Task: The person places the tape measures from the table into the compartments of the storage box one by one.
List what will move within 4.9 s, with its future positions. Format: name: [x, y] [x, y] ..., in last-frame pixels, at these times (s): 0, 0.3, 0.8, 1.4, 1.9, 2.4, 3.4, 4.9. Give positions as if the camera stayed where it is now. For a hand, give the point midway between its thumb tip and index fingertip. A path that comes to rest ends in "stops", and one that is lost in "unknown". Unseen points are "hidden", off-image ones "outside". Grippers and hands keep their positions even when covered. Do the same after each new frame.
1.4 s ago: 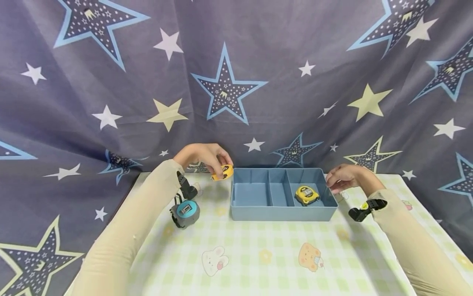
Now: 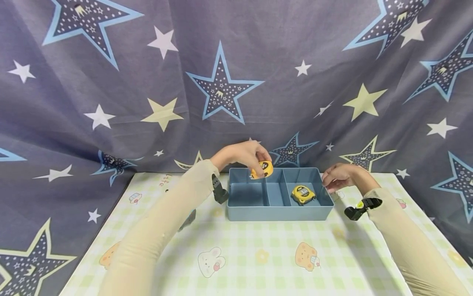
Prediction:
small orange-yellow tape measure: [263, 169] [269, 168] [275, 165] [279, 171] [278, 173] [278, 170] [276, 177] [276, 183]
left hand: [260, 170] [264, 169] [271, 167] [275, 171] [274, 174] [274, 171] [273, 178] [274, 182]

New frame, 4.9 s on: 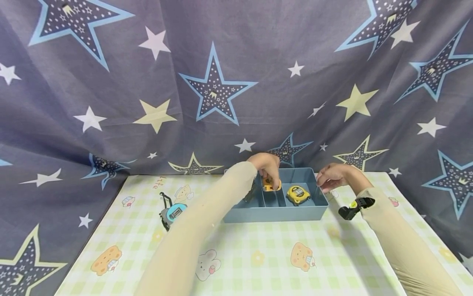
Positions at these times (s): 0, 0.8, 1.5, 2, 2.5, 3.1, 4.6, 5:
small orange-yellow tape measure: [271, 184] [271, 186] [271, 188] [271, 199] stops
left hand: [269, 183] [269, 183] [271, 182] [269, 179] [268, 181] [268, 181] [214, 165] [196, 182]

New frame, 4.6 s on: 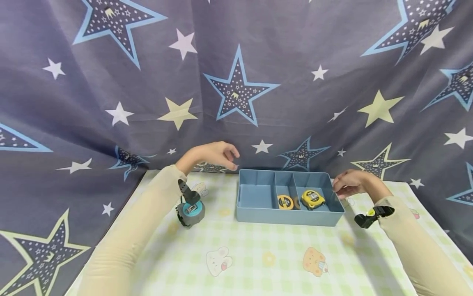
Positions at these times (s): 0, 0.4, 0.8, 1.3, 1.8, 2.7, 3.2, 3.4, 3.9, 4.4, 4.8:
teal and gray tape measure: [192, 211] [192, 211] [192, 211] [192, 211] [192, 211] [193, 211] [195, 210] [195, 209] [195, 208] [196, 208] [197, 203]
left hand: [231, 164] [213, 179] [201, 190] [198, 200] [195, 205] [192, 212] [191, 211] [192, 210] [192, 209] [193, 208] [194, 201]

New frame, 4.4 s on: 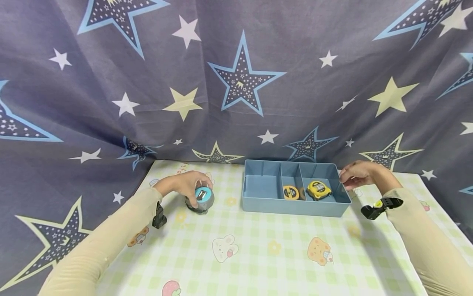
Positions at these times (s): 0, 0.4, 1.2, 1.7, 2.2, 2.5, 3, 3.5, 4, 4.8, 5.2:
teal and gray tape measure: [202, 198] [203, 193] [211, 181] [214, 168] [219, 155] [226, 148] [243, 142] [255, 136] [258, 145] [264, 156] [265, 160]
left hand: [199, 198] [200, 192] [208, 180] [211, 168] [216, 156] [222, 149] [239, 142] [251, 136] [254, 145] [259, 156] [261, 161]

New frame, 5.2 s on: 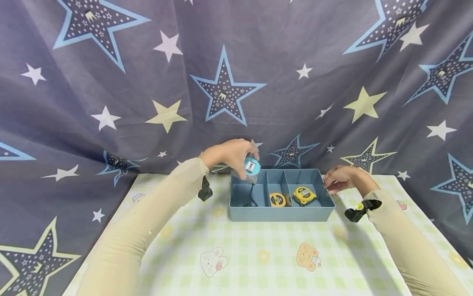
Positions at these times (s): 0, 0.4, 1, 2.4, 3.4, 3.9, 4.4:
teal and gray tape measure: [251, 168] [252, 172] [254, 177] [253, 179] [253, 181] [253, 183] [251, 185]
left hand: [246, 168] [248, 171] [249, 177] [249, 179] [250, 180] stops

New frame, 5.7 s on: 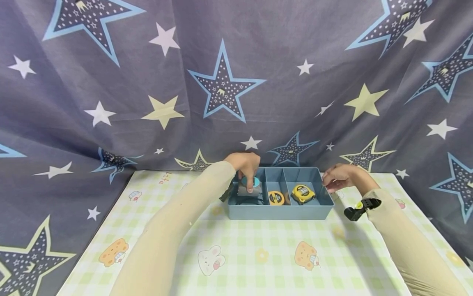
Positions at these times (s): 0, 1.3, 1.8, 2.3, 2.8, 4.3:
left hand: [246, 185] [244, 186] [243, 188] [243, 185] [243, 184] [251, 165]

